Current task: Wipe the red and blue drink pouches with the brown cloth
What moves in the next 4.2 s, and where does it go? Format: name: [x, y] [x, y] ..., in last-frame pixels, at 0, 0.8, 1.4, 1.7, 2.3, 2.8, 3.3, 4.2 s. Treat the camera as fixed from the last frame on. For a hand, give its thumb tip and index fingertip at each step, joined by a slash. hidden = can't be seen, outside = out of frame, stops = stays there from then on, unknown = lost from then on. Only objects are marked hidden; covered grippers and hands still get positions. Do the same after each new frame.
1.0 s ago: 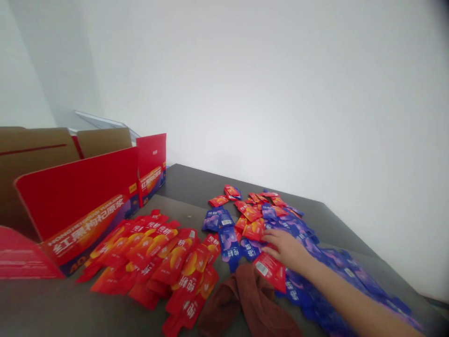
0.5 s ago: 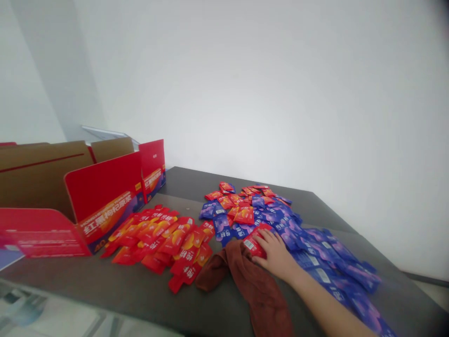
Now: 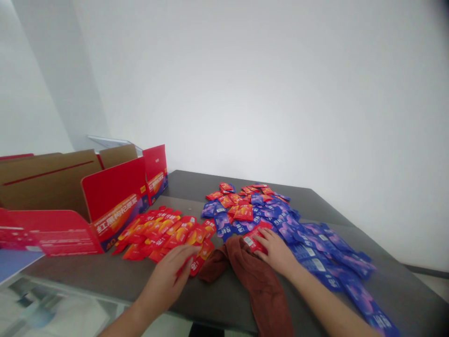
brown cloth: [253, 279] [250, 283] [297, 272] [271, 254] [280, 305] [330, 286] [300, 277] [287, 290]
red drink pouch: [256, 238] [262, 237] [249, 233] [249, 263] [272, 253] [270, 248] [242, 260] [194, 233]
left hand: [191, 263]/[199, 252] [263, 244]/[260, 230] [243, 229]/[256, 233] [256, 244]/[270, 253] [270, 277]/[273, 246] [270, 267]/[272, 272] [230, 272]/[237, 270] [264, 251]/[256, 229]
right hand: [257, 251]/[254, 237] [251, 281]/[248, 272] [265, 277]/[271, 258] [262, 244]/[264, 233] [282, 252]/[289, 244] [311, 265]/[312, 258] [290, 256]/[297, 252] [297, 268]/[300, 267]

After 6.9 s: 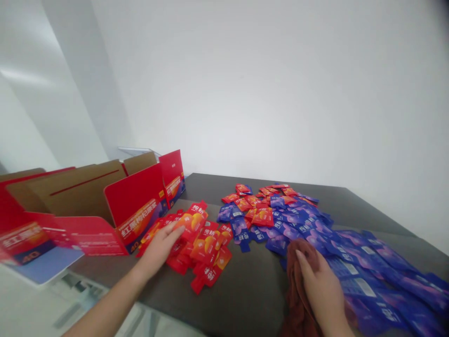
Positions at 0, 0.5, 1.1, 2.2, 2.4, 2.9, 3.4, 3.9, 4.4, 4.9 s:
brown cloth: [300, 290] [299, 285] [294, 282] [294, 277] [296, 290] [313, 266] [297, 279] [291, 276] stops
red drink pouch: [252, 215] [252, 215] [255, 211] [281, 235] [284, 246] [277, 237] [268, 258] [164, 231] [164, 227] hidden
left hand: [189, 227]/[192, 229] [204, 226]/[204, 215] [266, 212]/[261, 205] [273, 248]/[277, 235] [280, 263]/[279, 238] [273, 248]/[278, 245] [257, 264]/[264, 262] [162, 231]/[160, 229] [163, 228]/[162, 226] [261, 216]/[257, 209]
right hand: [298, 253]/[303, 247] [297, 253]/[302, 246] [293, 251]/[298, 244] [298, 236]/[291, 231] [290, 237]/[283, 232] [315, 250]/[313, 238] [299, 240]/[300, 237] [291, 241]/[291, 239] [293, 241]/[291, 236] [295, 237]/[292, 234]

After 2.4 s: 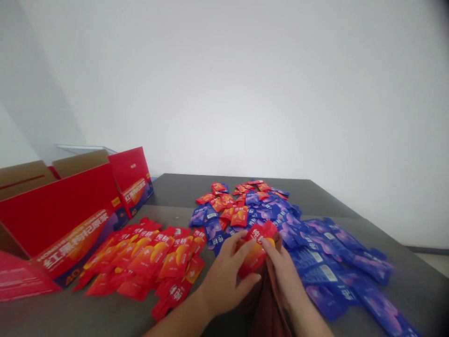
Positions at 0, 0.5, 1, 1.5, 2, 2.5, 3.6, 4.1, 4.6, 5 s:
brown cloth: [269, 295] [284, 266] [271, 279] [265, 277] [266, 281] [266, 279] [266, 279] [265, 281] [268, 282] [260, 264]
red drink pouch: [257, 248] [250, 240] [240, 266] [117, 251] [118, 245] hidden hidden hidden hidden hidden
red drink pouch: [239, 216] [239, 216] [239, 216] [239, 216] [239, 216] [239, 216] hidden hidden [234, 199] [246, 225]
blue drink pouch: [200, 216] [200, 216] [200, 216] [200, 216] [200, 216] [200, 216] [200, 216] [194, 218] [220, 207] [220, 207]
left hand: [253, 268]/[252, 240] [245, 253]/[252, 248] [227, 276]/[235, 271] [112, 252]/[113, 248] [115, 247]/[117, 244] [236, 216]/[232, 210] unknown
right hand: [262, 238]/[256, 232] [285, 249]/[284, 235] [271, 238]/[273, 234] [264, 241]/[265, 237] [266, 240]/[265, 234] [268, 236]/[265, 232] [271, 235]/[267, 230] [269, 235]/[265, 230] [270, 234]/[266, 230] [254, 255]/[258, 232]

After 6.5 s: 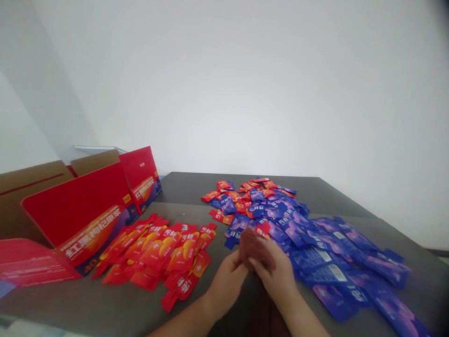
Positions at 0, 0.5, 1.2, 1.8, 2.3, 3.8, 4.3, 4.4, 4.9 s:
brown cloth: [257, 262] [274, 271] [272, 274] [270, 272] [269, 270] [277, 287] [266, 261] [260, 258] [274, 274]
red drink pouch: [260, 234] [174, 252] [142, 236] hidden hidden hidden hidden hidden hidden
red drink pouch: [222, 217] [222, 217] [222, 217] [230, 220] [227, 219] [265, 247] [251, 250] [253, 250] [223, 264]
left hand: [258, 261]/[263, 265] [160, 270]/[167, 261] [134, 242]/[132, 251] [232, 226]/[234, 218] [227, 223]/[228, 218] [252, 255]/[254, 243] [253, 256]/[255, 257] [255, 259]/[257, 263] [214, 272]/[219, 263]
right hand: [254, 258]/[255, 242] [276, 239]/[276, 237] [272, 238]/[272, 234] [269, 237]/[266, 231] [268, 236]/[265, 229] [276, 235]/[266, 229] [266, 263]/[267, 239] [250, 262]/[251, 241] [275, 236]/[275, 235]

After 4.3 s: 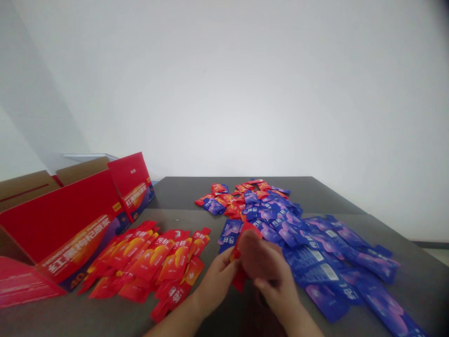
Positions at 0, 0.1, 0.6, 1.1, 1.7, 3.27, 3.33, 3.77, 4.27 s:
brown cloth: [258, 264] [252, 261] [268, 277] [263, 277] [261, 279] [260, 258] [260, 257] [260, 256] [278, 274]
red drink pouch: [242, 255] [244, 254] [213, 271] [130, 250] [133, 256] hidden hidden hidden hidden
blue drink pouch: [214, 207] [214, 207] [214, 207] [214, 207] [214, 207] [214, 207] [218, 205] [237, 211] hidden
left hand: [245, 260]/[247, 261] [247, 263]/[250, 266] [204, 280]/[210, 270] [140, 256]/[135, 247] [161, 260]/[154, 240] [209, 200]/[206, 196] [209, 198]/[206, 195] [239, 205]/[237, 201] unknown
right hand: [258, 267]/[259, 242] [242, 266]/[243, 244] [268, 238]/[268, 237] [263, 240]/[265, 237] [256, 244]/[257, 237] [260, 241]/[258, 233] [260, 241]/[258, 232] [261, 240]/[259, 233] [298, 233]/[289, 230]

